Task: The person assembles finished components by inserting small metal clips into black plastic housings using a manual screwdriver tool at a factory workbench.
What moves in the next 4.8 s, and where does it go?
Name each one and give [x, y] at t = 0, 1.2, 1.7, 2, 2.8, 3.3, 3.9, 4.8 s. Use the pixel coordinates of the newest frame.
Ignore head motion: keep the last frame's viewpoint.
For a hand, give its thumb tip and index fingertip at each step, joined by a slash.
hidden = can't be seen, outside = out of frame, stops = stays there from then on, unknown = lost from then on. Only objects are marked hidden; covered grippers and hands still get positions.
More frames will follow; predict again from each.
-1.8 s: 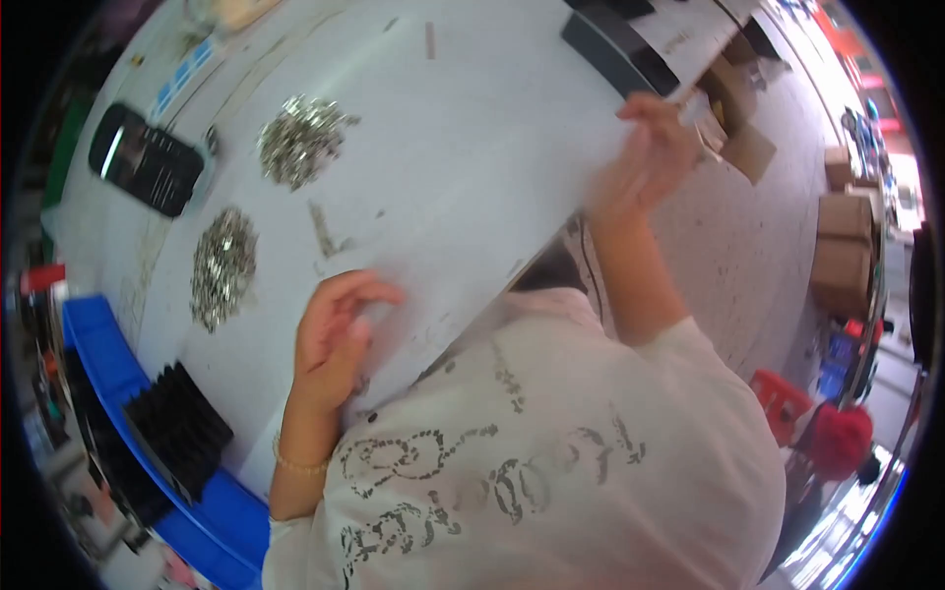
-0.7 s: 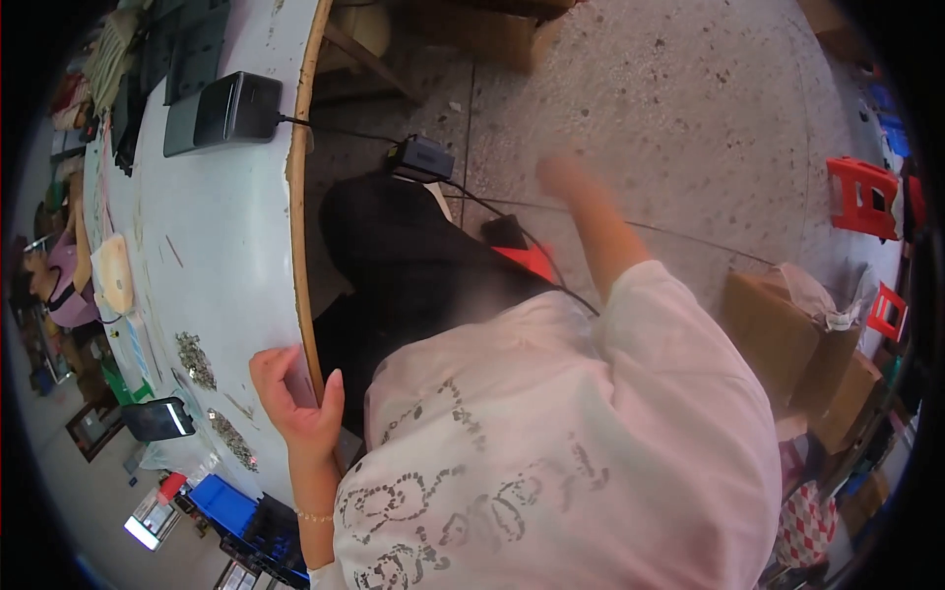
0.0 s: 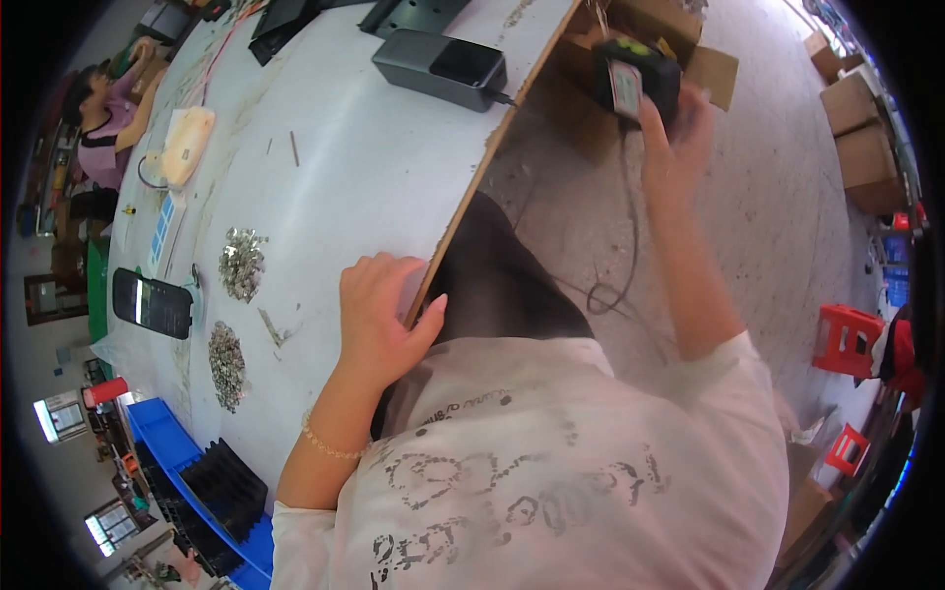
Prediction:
black box with label and cables: [638, 83] [413, 55] stops
black plastic housing: [531, 293] [531, 293] [531, 293] [519, 317] [534, 271] [664, 133] [333, 388] [297, 398]
left hand: [437, 298]/[423, 271] [427, 232]/[416, 215] [379, 283]/[372, 260] [400, 261]/[395, 245] [423, 224]/[409, 212] [425, 221]/[414, 202] [291, 366]/[306, 332] [282, 385]/[314, 359]
right hand: [640, 100]/[671, 82] [609, 162]/[611, 171] [536, 281]/[537, 281] [522, 320]/[523, 315] [547, 258]/[547, 257] [682, 115]/[662, 93] [407, 390]/[412, 367] [350, 415]/[368, 397]

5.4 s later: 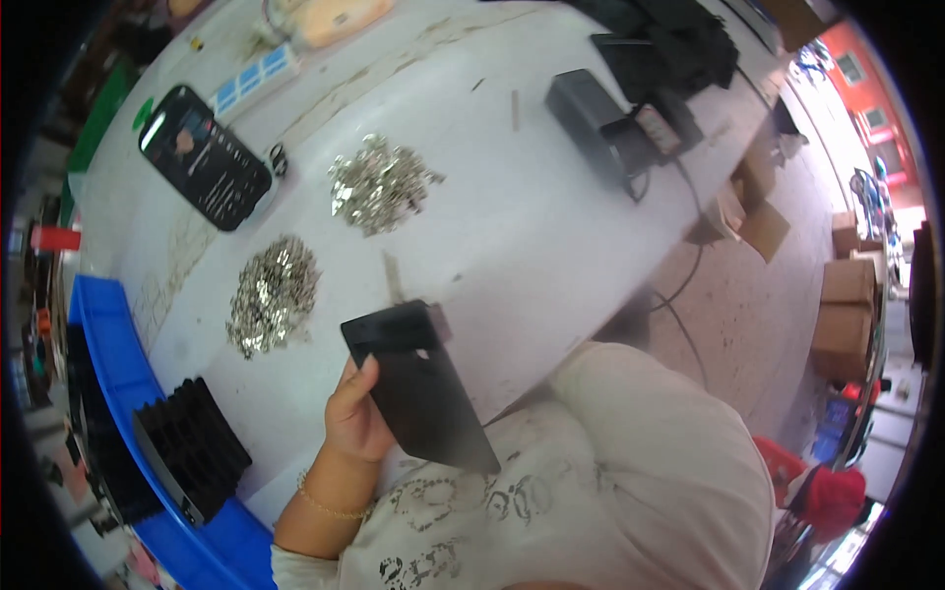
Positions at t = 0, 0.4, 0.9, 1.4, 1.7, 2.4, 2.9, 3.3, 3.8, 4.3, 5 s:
black plastic housing: [419, 386] [462, 356] [467, 344] [468, 347] [463, 358] [469, 382] [441, 371] [431, 365] [425, 369] [422, 364] [359, 382]
small screwdriver with blue handle: hidden hidden hidden [621, 124] [638, 123] [294, 291] [270, 327] [254, 354] [254, 365] [246, 335] [236, 282]
left hand: [366, 360]/[397, 335] [416, 333]/[432, 293] [424, 311]/[435, 277] [430, 317]/[437, 278] [409, 326]/[434, 298] [448, 375]/[450, 312] [404, 385]/[396, 327] [390, 382]/[383, 326] [380, 379]/[374, 327] [377, 365]/[369, 317] [294, 359]/[302, 304]
right hand: [436, 382]/[452, 364] [466, 374]/[484, 351] [656, 237]/[669, 219] [616, 155]/[641, 108] [606, 139]/[647, 86] [316, 293]/[306, 282] [286, 328]/[282, 315] [274, 329]/[274, 329] [268, 335]/[269, 335] [250, 326]/[254, 318] [272, 271]/[268, 255]

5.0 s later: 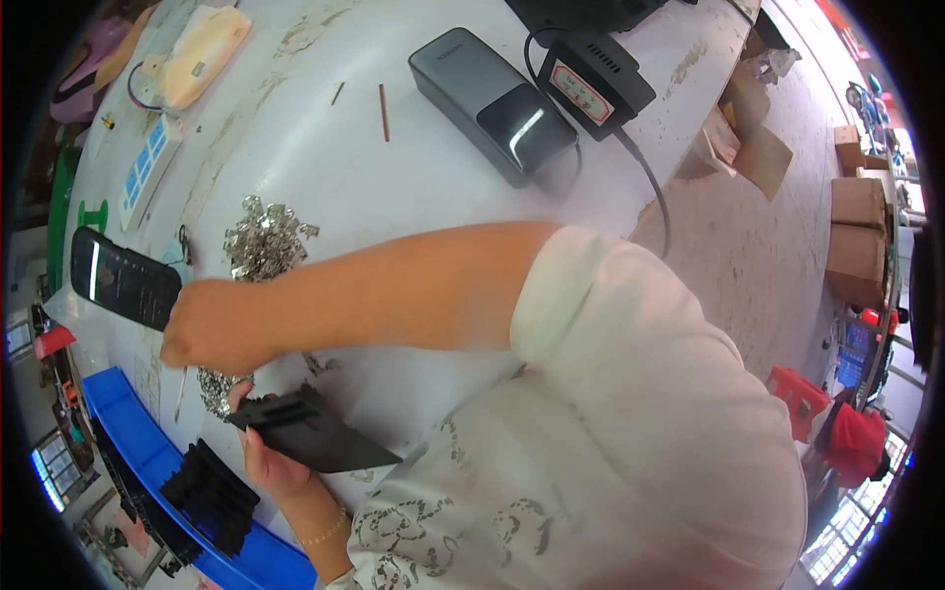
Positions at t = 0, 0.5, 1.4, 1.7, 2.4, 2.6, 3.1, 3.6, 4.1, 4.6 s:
grey power bank: [492, 106] [492, 106] [492, 106] [492, 106] [492, 106] [492, 106] [490, 109] [488, 111] [496, 98] [429, 140]
black plastic housing: [310, 432] [282, 454] [270, 467] [271, 473] [302, 434] [305, 411] [319, 405] stops
small screwdriver with blue handle: [182, 389] [197, 428] [194, 425] [199, 429] [181, 324] [194, 367] [298, 203] [510, 34] [433, 31] [440, 91]
left hand: [247, 434]/[240, 381] [235, 438]/[252, 393] [237, 413]/[256, 439] [234, 424]/[251, 444] [252, 434]/[240, 386] [255, 414]/[243, 375] [267, 405]/[255, 373] stops
right hand: [206, 366]/[197, 356] [208, 400]/[200, 390] [216, 383]/[216, 375] [213, 390]/[209, 382] [193, 324]/[188, 315] [184, 362]/[198, 353] [351, 179]/[351, 175] [522, 59]/[545, 65] [455, 49]/[464, 47] [429, 116]/[441, 109]

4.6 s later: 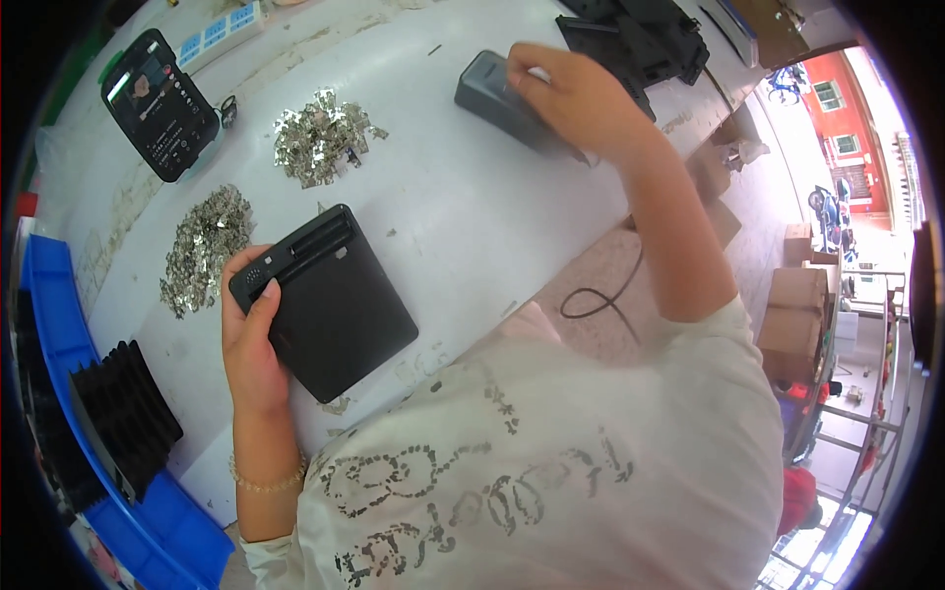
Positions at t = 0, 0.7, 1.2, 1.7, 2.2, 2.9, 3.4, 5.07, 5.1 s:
grey power bank: [509, 103] [517, 215] [544, 232] [548, 238] [530, 222] [480, 156] [467, 67] [506, 83] [506, 83]
black plastic housing: [325, 302] [318, 301] [316, 297] [316, 297] [318, 296] [313, 294] [310, 287] [319, 316] [317, 316]
small screwdriver with blue handle: [534, 74] [541, 274] [532, 298] [525, 311] [516, 304] [429, 273] [420, 109] [261, 300] [260, 298]
left hand: [269, 280]/[267, 248] [273, 286]/[269, 252] [258, 281]/[263, 252] [249, 285]/[253, 248] [252, 284]/[255, 247] [260, 275]/[255, 249] [274, 276]/[254, 238] [308, 301]/[246, 252] [305, 299]/[247, 250]
right hand: [523, 84]/[525, 87] [545, 225]/[550, 221] [567, 277]/[576, 270] [593, 265]/[591, 267] [577, 180]/[575, 192] [435, 266]/[427, 258] [415, 119]/[424, 117] [276, 292]/[274, 283] [276, 290]/[274, 280]

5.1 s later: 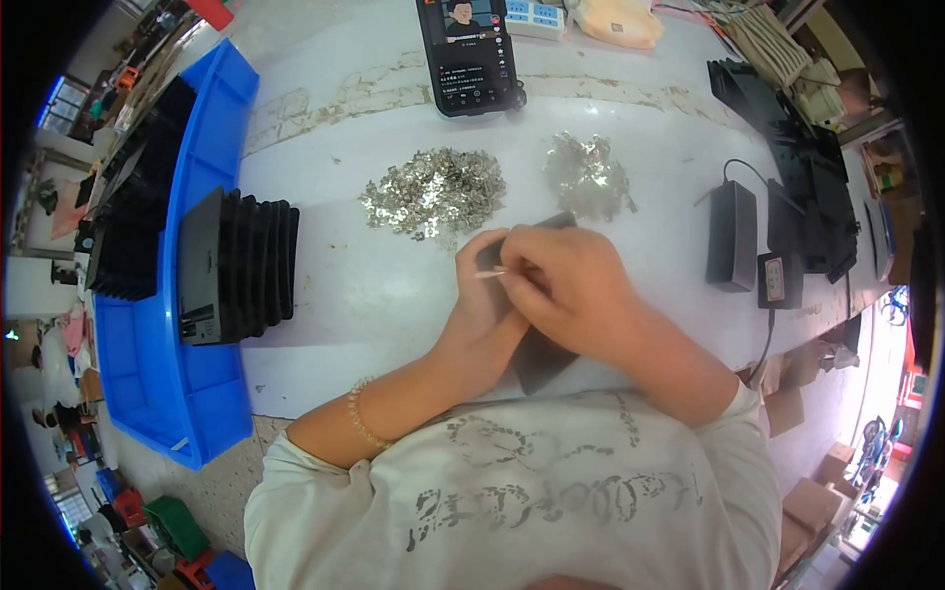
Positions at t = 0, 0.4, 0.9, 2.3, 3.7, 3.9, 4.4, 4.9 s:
black plastic housing: [537, 317] [538, 299] [544, 302] [534, 292] [532, 293] stops
small screwdriver with blue handle: [499, 273] [649, 154] [572, 249] [619, 215] [516, 214] [486, 231] [481, 233] [479, 236]
left hand: [535, 298]/[506, 228] [492, 249]/[497, 219] [511, 267]/[512, 217] [505, 260]/[498, 212] [510, 257]/[506, 212] stops
right hand: [519, 277]/[523, 269] [623, 196]/[598, 154] [614, 248]/[594, 239] [657, 210]/[653, 208] [638, 96]/[619, 173] [576, 134]/[568, 203] [586, 138]/[576, 202] [560, 149]/[565, 209]

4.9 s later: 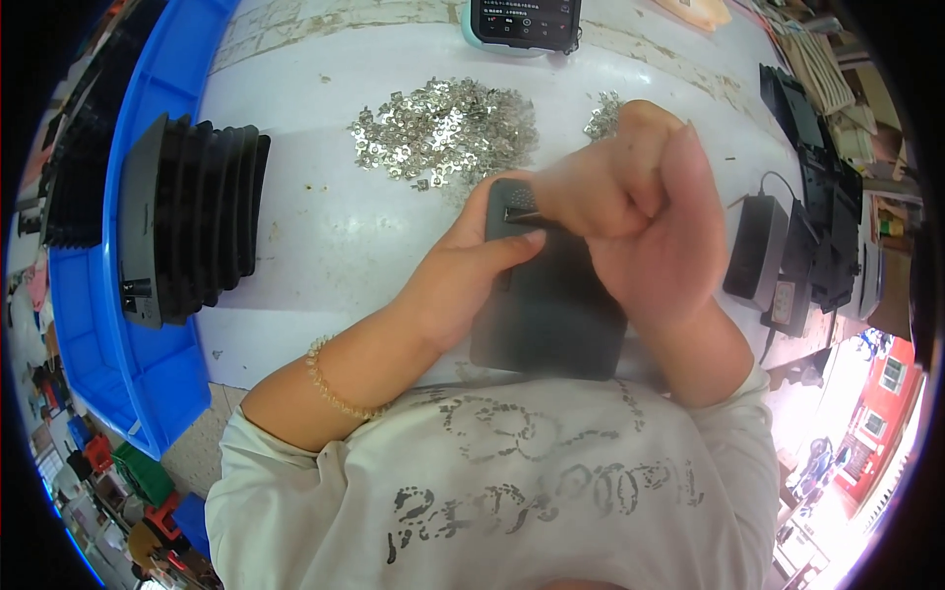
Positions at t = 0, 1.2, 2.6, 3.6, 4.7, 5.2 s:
black plastic housing: [548, 280] [546, 284] [602, 355] [599, 339] [586, 322] [611, 397]
left hand: [538, 234]/[537, 181] [540, 233]/[538, 180] [575, 350]/[602, 280] [577, 333]/[599, 261] [569, 305]/[583, 234] [575, 392]/[636, 352]
right hand: [677, 134]/[650, 207] [688, 159]/[644, 226] [554, 180]/[554, 149] [546, 188]/[546, 182] [564, 182]/[531, 156] [578, 144]/[580, 124]

